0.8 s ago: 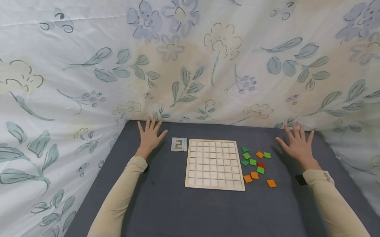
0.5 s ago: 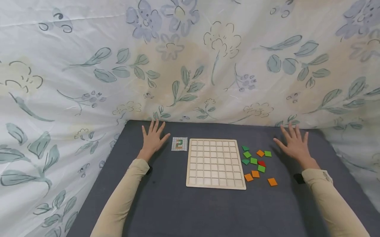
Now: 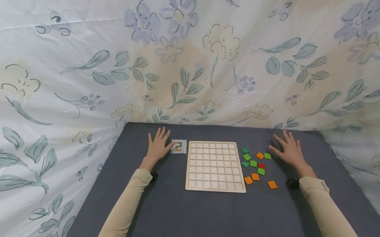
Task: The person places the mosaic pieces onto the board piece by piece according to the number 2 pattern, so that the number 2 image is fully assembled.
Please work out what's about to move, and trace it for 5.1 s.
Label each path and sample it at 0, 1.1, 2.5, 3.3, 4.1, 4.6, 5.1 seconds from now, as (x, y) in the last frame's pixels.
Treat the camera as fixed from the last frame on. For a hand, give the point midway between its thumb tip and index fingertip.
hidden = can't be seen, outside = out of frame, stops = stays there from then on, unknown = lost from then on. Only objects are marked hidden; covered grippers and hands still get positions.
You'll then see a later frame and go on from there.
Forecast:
orange square tile: (260, 155) (260, 155) (260, 154) (262, 150) (243, 146) (229, 144) (219, 146)
left hand: (173, 137) (185, 153) (191, 168) stops
right hand: (275, 141) (266, 154) (264, 157) (266, 152) (247, 147) (233, 145) (222, 147)

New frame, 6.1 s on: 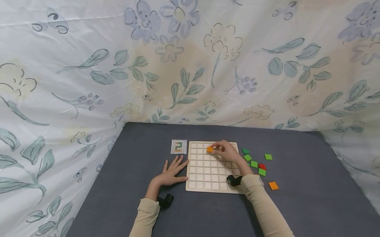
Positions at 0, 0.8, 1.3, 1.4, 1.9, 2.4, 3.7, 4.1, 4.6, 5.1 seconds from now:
right hand: (213, 150) (209, 151) (210, 151) (210, 151) (217, 151) (227, 150) (254, 151) (263, 152) (270, 156) (272, 159)

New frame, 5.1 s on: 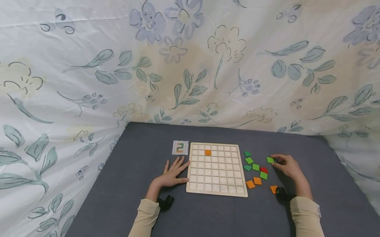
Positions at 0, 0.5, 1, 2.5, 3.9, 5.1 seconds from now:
light green square tile: (270, 160) (270, 159) (266, 156) (239, 152) (221, 152) (214, 153)
right hand: (274, 162) (274, 161) (269, 158) (242, 153) (223, 153) (217, 154)

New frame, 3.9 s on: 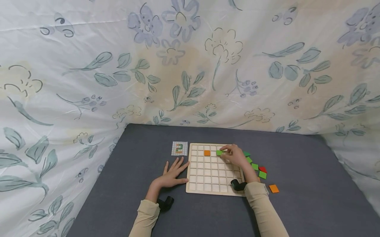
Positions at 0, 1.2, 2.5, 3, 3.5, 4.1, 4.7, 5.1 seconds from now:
right hand: (222, 154) (216, 154) (227, 151) (235, 151) (241, 152) (248, 153) stops

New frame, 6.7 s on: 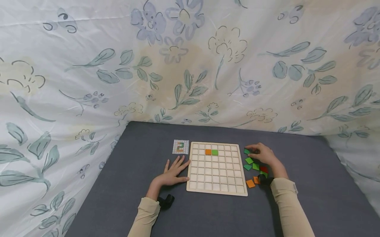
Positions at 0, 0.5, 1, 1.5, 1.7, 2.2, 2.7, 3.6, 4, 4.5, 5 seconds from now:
dark green tile with a cut corner: (246, 151) (248, 151) (248, 152) (246, 150) (244, 149) (237, 150) (232, 151) (225, 152) (223, 153) stops
right hand: (248, 152) (249, 152) (250, 153) (248, 151) (246, 150) (239, 151) (234, 152) (226, 153) (223, 154) stops

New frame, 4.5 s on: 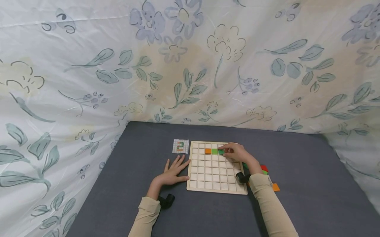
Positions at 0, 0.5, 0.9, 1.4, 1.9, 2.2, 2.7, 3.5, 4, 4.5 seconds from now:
right hand: (222, 153) (222, 153) (223, 153) (225, 155) (230, 155) (233, 154) (238, 155) (247, 158) (250, 160) (251, 160)

